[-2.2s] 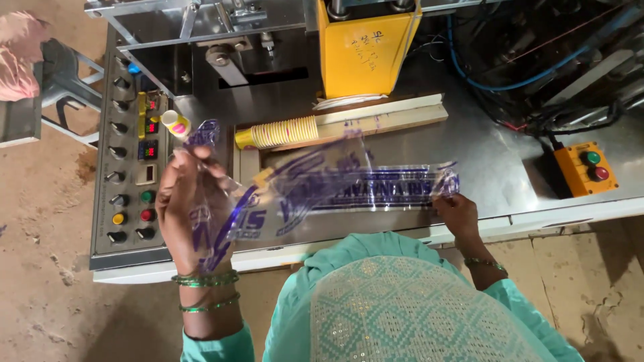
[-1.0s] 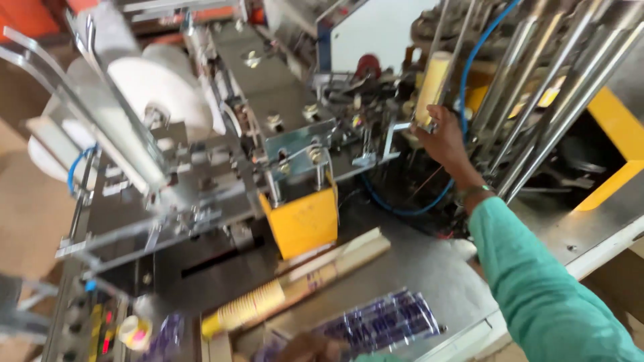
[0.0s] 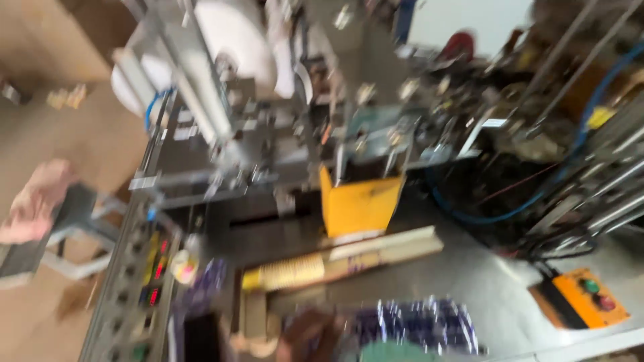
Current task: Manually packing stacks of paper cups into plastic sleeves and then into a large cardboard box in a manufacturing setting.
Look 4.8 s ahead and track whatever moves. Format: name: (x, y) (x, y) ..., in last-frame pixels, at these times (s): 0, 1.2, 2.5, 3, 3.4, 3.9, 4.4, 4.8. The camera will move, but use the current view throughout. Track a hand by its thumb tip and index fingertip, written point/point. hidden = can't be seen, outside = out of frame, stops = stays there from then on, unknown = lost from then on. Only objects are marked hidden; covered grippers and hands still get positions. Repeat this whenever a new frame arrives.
clear plastic sleeve with purple print: hidden (341, 349) (313, 340) (315, 329) (317, 312) (345, 274) (357, 348) (371, 327)
long stack of yellow paper cups: (284, 274) (300, 274) (313, 264) (366, 319) outside outside outside outside
short stack of yellow paper cups: hidden (356, 258) (389, 250) stops
left hand: (343, 346)/(342, 340) (346, 317)/(344, 311) (275, 294)/(268, 303) (319, 289)/(320, 281) (299, 236)/(301, 223) (382, 325)/(386, 316) outside outside
right hand: (467, 149)/(506, 121) (380, 263)/(379, 253) (349, 274)/(341, 247) (345, 317)/(331, 270) (360, 324)/(336, 257) (392, 333)/(375, 310) outside/(394, 344) (415, 358)/(406, 346)

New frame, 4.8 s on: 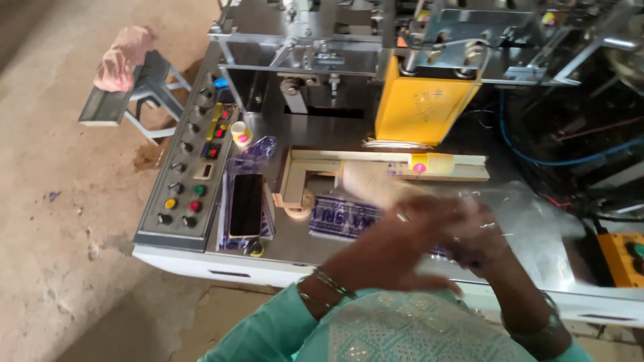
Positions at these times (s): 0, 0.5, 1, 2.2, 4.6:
clear plastic sleeve with purple print: (402, 196) (416, 204) (513, 230) (401, 228) hidden
long stack of yellow paper cups: (397, 194) (415, 194) (530, 236) (402, 234) hidden
left hand: (461, 295)/(476, 240) (408, 203)/(429, 187) (385, 187)/(396, 184) (412, 210)/(413, 208) (291, 246)/(287, 240)
right hand: (435, 227)/(429, 219) (458, 229)/(450, 238) (410, 219)/(408, 229) (430, 203)/(422, 194) unknown

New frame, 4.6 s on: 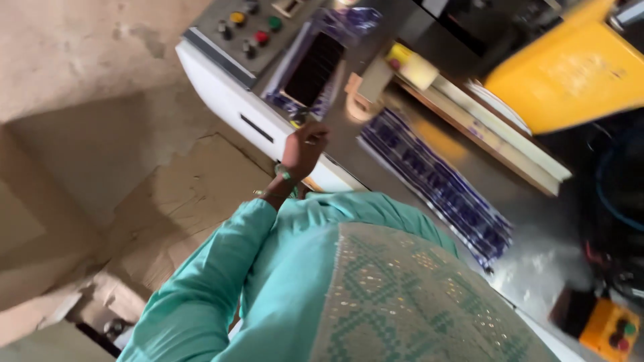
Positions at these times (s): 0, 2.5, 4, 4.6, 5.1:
short stack of yellow paper cups: hidden outside (435, 76) hidden hidden
left hand: (329, 143)/(329, 136) (316, 162)/(315, 159) (281, 234)/(269, 215) (126, 206)/(121, 201) (23, 176)/(24, 173)

